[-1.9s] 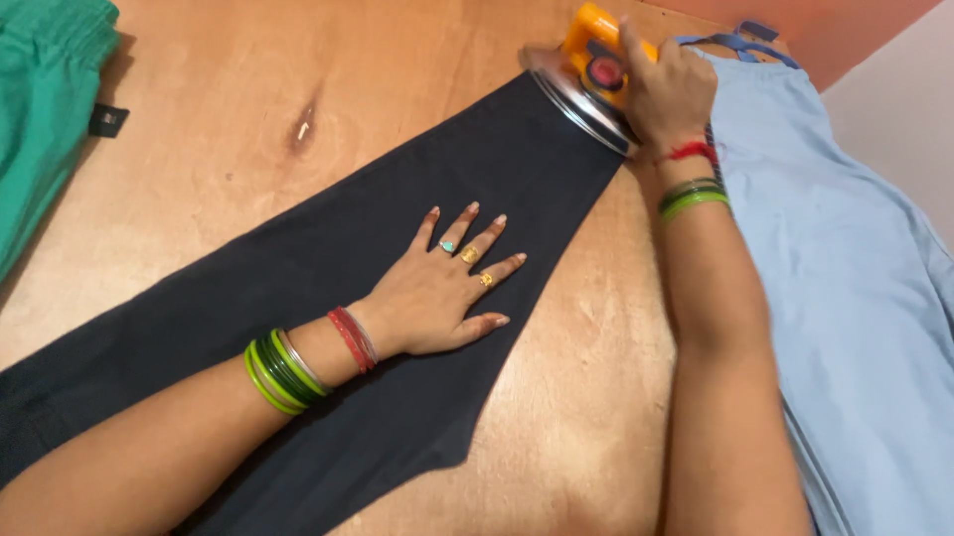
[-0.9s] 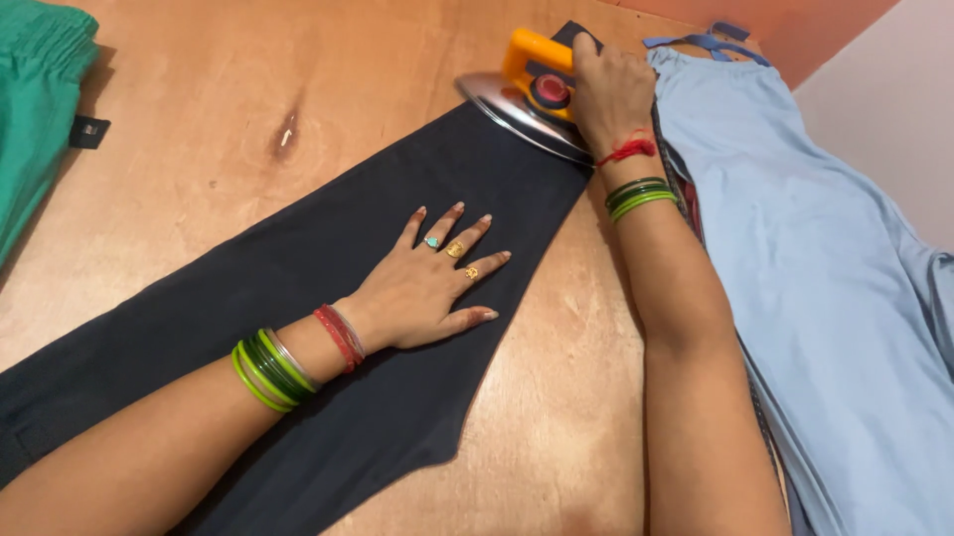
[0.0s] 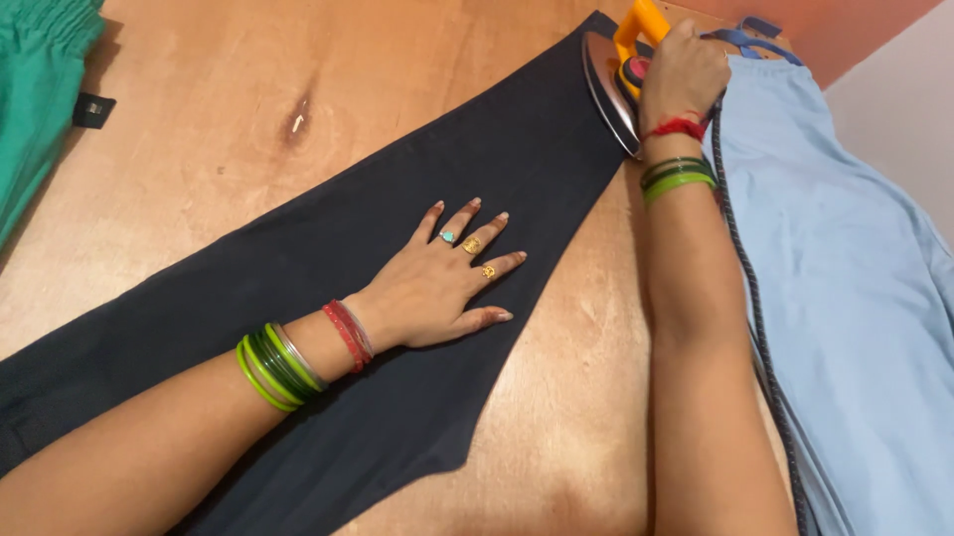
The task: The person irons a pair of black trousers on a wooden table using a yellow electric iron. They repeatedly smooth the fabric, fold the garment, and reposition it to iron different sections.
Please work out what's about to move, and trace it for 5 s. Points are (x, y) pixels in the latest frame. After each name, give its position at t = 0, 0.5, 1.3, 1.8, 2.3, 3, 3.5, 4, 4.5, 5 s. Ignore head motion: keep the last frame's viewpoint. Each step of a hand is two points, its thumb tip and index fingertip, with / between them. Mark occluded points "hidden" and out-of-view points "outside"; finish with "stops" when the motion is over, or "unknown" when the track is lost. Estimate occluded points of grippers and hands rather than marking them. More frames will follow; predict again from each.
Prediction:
yellow electric iron: (626, 80) (617, 109) (607, 75) (617, 93) (584, 134) (591, 89) (595, 109) (550, 167) (524, 147) (522, 133)
left hand: (505, 316)/(519, 253) (502, 316)/(519, 255) (505, 314)/(521, 248) (485, 265)/(494, 207) (478, 255)/(486, 197) (456, 220)/(455, 152) (448, 205)/(437, 145) (435, 160)/(444, 122) (355, 159)/(335, 177) (343, 156)/(331, 175)
right hand: (677, 42)/(682, 40) (651, 88)/(691, 64) (665, 31)/(683, 33) (662, 60)/(692, 45) (642, 105)/(657, 90) (634, 63)/(642, 55) (639, 69)/(647, 71) (566, 109)/(594, 117) (544, 82)/(571, 98) (543, 75)/(568, 90)

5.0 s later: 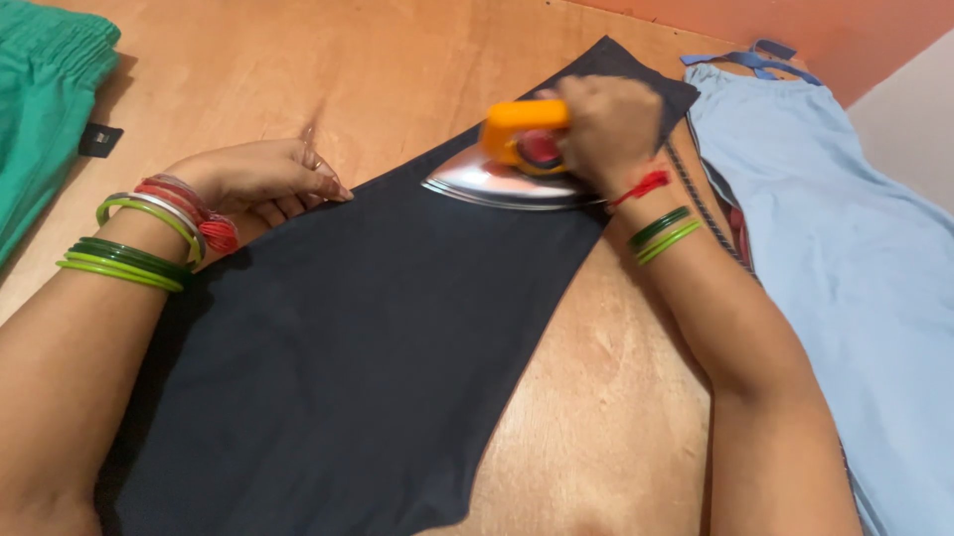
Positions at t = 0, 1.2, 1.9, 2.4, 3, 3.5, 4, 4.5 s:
yellow electric iron: (525, 158) (541, 254) (548, 166) (433, 299) (497, 192) (476, 197) (603, 132) (621, 126)
left hand: (347, 191)/(336, 211) (350, 195)/(336, 213) (340, 224)/(338, 219) (341, 211)/(345, 214) (335, 204)/(338, 209) (336, 206)/(340, 211) (336, 203)/(340, 210) (368, 201)/(354, 187)
right hand: (543, 100)/(569, 112) (548, 188)/(581, 188) (571, 122)/(594, 135) (436, 215)/(473, 217) (524, 158)/(542, 145) (506, 158)/(529, 149) (653, 105)/(664, 97) (660, 91)/(690, 69)

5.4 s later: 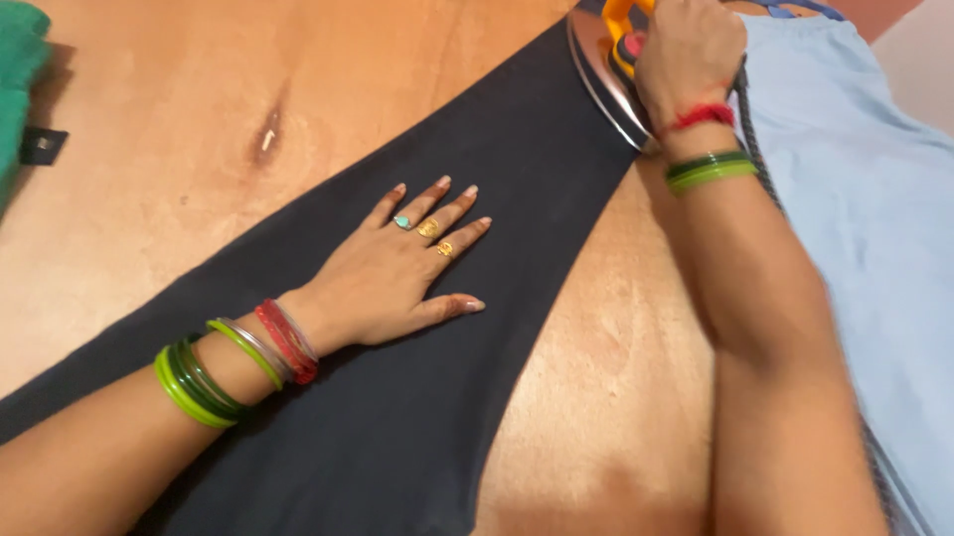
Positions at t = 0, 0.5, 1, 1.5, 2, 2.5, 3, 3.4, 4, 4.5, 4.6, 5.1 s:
yellow electric iron: (620, 63) (610, 71) (576, 78) (510, 129) (382, 235) (376, 307) (438, 346) (590, 164) (442, 247) (588, 96) (580, 109) (412, 361)
left hand: (478, 305)/(481, 215) (475, 303)/(481, 215) (463, 287)/(468, 203) (355, 135)/(384, 106) (280, 131)/(337, 148) (233, 260)/(252, 237) (243, 249)/(241, 252) (250, 244)/(252, 242) (260, 241)/(245, 236) (345, 343)/(349, 243) (339, 332)/(341, 230) (319, 326)/(328, 214)
right hand: (653, 27)/(669, 20) (651, 41)/(659, 32) (623, 51)/(625, 30) (541, 98)/(560, 76) (405, 197)/(412, 163) (395, 255)/(389, 213) (463, 300)/(461, 271) (609, 131)/(633, 112) (468, 203)/(489, 171) (630, 72)/(646, 50) (620, 87)/(636, 67) (433, 296)/(436, 266)

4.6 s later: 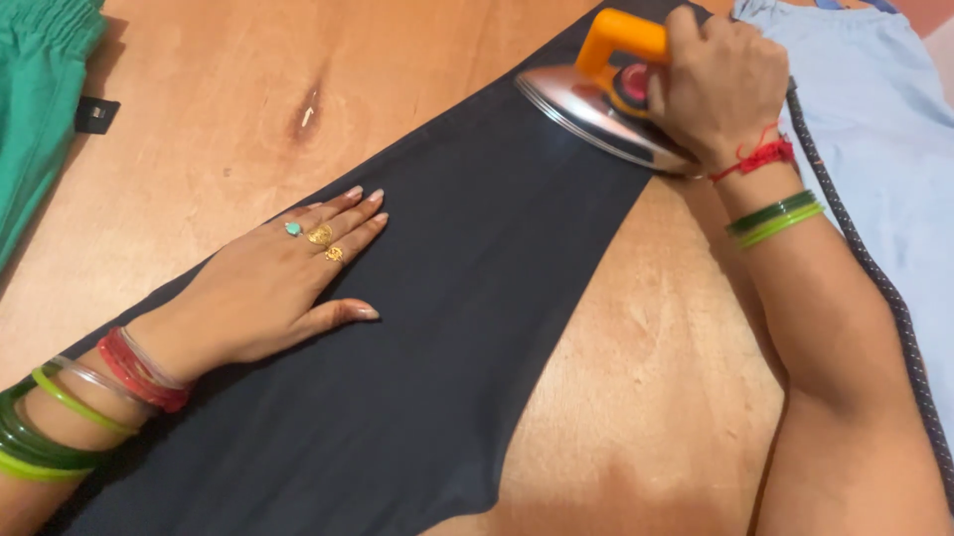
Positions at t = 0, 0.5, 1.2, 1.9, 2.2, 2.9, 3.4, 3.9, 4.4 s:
yellow electric iron: (620, 95) (449, 346) (637, 94) (500, 175) (418, 237) (476, 183) (653, 79) (674, 68) (690, 85)
left hand: (373, 315)/(377, 213) (356, 308)/(366, 197) (372, 324)/(373, 210) (248, 185)/(332, 147) (223, 177)/(327, 148) (322, 287)/(347, 168) (377, 346)/(408, 254) (379, 341)/(411, 256) (378, 337)/(409, 255)
right hand: (664, 73)/(683, 52) (471, 282)/(475, 252) (674, 72)/(708, 53) (519, 141)/(546, 112) (427, 208)/(445, 157) (483, 156)/(524, 128) (690, 45)/(716, 17) (714, 35)/outside (714, 47)/(736, 38)

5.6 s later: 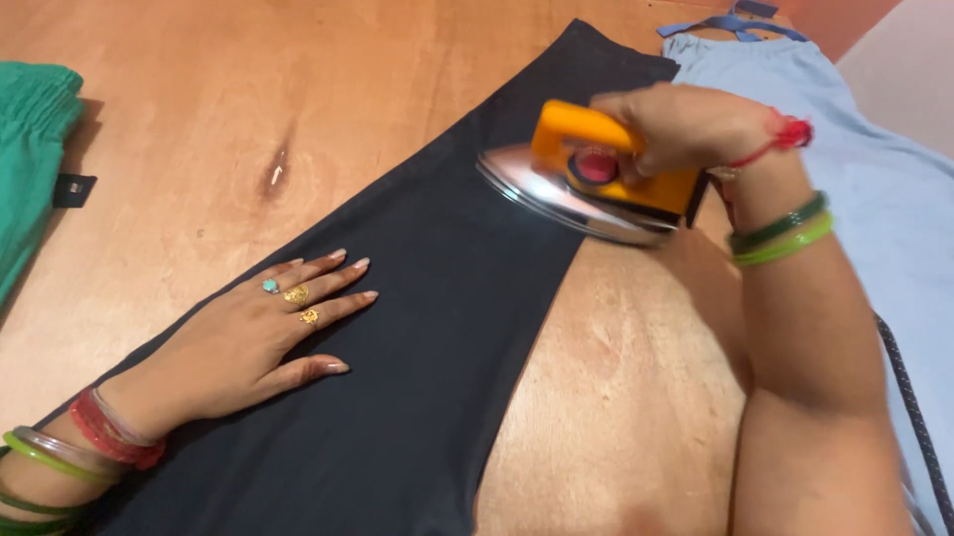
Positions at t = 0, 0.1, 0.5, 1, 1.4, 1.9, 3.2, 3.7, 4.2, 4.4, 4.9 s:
yellow electric iron: (590, 174) (593, 206) (561, 129) (540, 153) (582, 152) (621, 117) (610, 91) (605, 79) (611, 65) (614, 99) (635, 117)
left hand: (343, 369)/(367, 291) (343, 369)/(367, 291) (339, 367)/(366, 290) (339, 369)/(365, 289) (339, 369)/(363, 292) (342, 370)/(366, 292) (341, 371)/(366, 292) (339, 372)/(364, 295) (339, 368)/(364, 291) (336, 367)/(365, 291) (319, 322)/(327, 254)
right hand: (629, 170)/(611, 134) (629, 196)/(603, 167) (594, 137)/(587, 73) (549, 162)/(554, 107) (581, 153)/(601, 101) (615, 118)/(649, 71) (630, 60)/(646, 30) (628, 60)/(638, 31) (639, 51)/(653, 19) (637, 68)/(654, 53) (658, 89)/(664, 60)

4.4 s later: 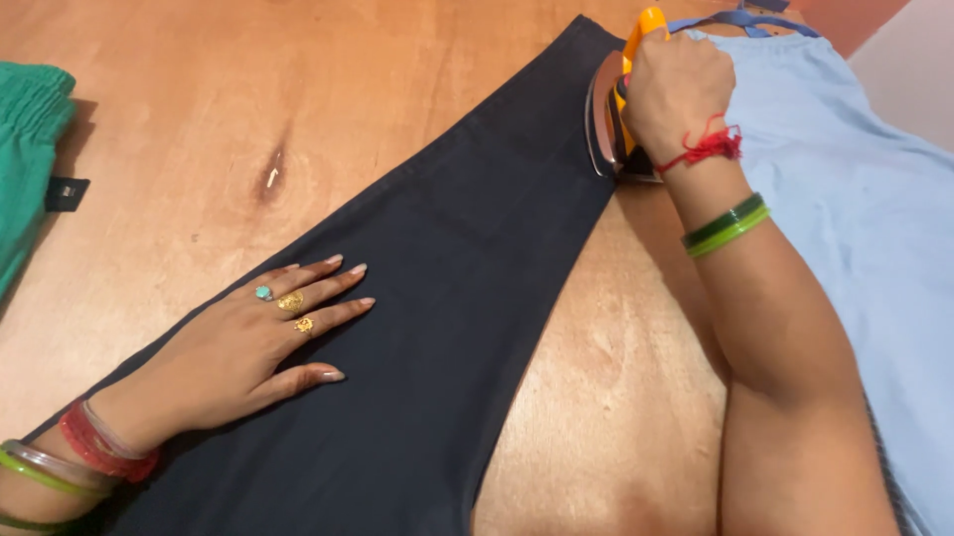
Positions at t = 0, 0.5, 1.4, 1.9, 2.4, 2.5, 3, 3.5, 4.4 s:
yellow electric iron: (620, 101) (641, 119) (575, 104) (459, 180) (433, 285) (483, 228) (552, 233) (421, 402) (366, 251)
left hand: (337, 376)/(367, 298) (320, 330)/(328, 260) (236, 301)/(208, 323) (240, 287)/(229, 314) (234, 285)/(229, 313) (232, 282)/(231, 310) (220, 272)/(233, 294) (220, 281)/(232, 298) (26, 443)/outside
right hand: (645, 70)/(662, 55) (666, 92)/(672, 63) (587, 77)/(607, 54) (468, 161)/(482, 129) (460, 249)/(437, 217) (511, 194)/(494, 165) (582, 191)/(574, 173) (445, 346)/(448, 330) (374, 210)/(373, 185)

